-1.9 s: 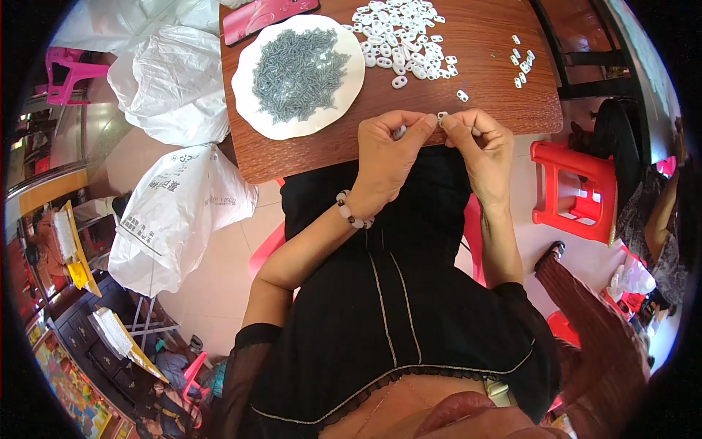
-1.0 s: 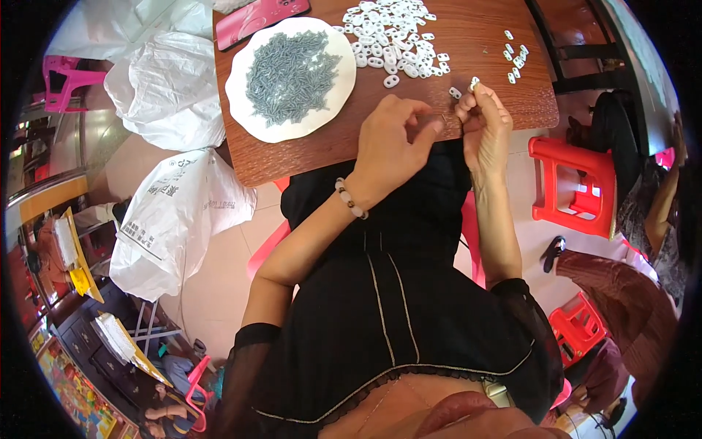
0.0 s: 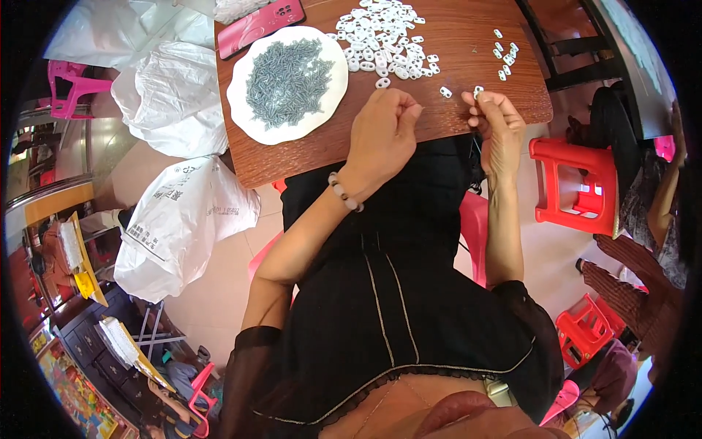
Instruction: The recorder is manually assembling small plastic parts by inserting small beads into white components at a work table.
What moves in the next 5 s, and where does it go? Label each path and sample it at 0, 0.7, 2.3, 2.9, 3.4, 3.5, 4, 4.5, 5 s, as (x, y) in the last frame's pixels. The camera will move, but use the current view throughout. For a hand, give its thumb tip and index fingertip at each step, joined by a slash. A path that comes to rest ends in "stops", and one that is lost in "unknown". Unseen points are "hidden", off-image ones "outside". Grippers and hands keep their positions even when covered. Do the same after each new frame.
small white plastic insert: (478, 92) hidden (413, 122) (413, 126) (410, 128) (410, 129) (410, 130) (408, 127) (408, 120)
left hand: (416, 110)/(411, 109) (403, 125)/(405, 135) (400, 122)/(400, 131) (401, 127)/(400, 135) (402, 129)/(400, 136) (402, 130)/(398, 137) (401, 132)/(398, 139) (402, 129)/(398, 135) (400, 121)/(400, 131)
right hand: (485, 96)/(478, 95) (414, 134)/(413, 124) (419, 125)/(416, 126) (417, 127)/(417, 130) (416, 127)/(415, 133) unknown

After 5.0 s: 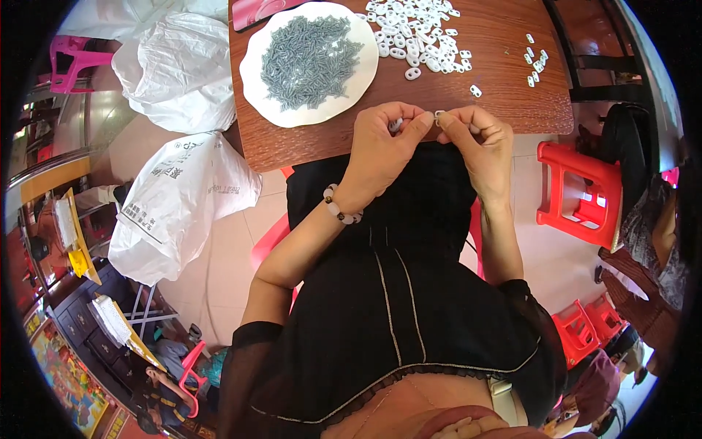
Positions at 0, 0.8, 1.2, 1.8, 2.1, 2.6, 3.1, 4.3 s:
small white plastic insert: (439, 116) (438, 106) (434, 101) (429, 99) (432, 96) (431, 98) (428, 97) (459, 93)
white oval two-hole plastic shell: (395, 125) (393, 115) (393, 109) (390, 110) (391, 109) (392, 107) hidden (441, 107)
tiny gray metal spring: hidden (431, 106) (429, 103) (426, 98) (425, 96) hidden hidden (453, 91)
left hand: (431, 117)/(428, 126) (425, 100)/(428, 114) (426, 98)/(424, 108) (422, 96)/(421, 106) (406, 81)/(425, 103) (419, 88)/(422, 100) (417, 92)/(421, 102) (439, 105)/(445, 89)
right hand: (443, 118)/(440, 123) (443, 106)/(440, 109) (438, 101)/(437, 107) (435, 99)/(434, 106) (439, 96)/(436, 104) (437, 97)/(434, 104) (434, 97)/(431, 105) (471, 97)/(458, 101)

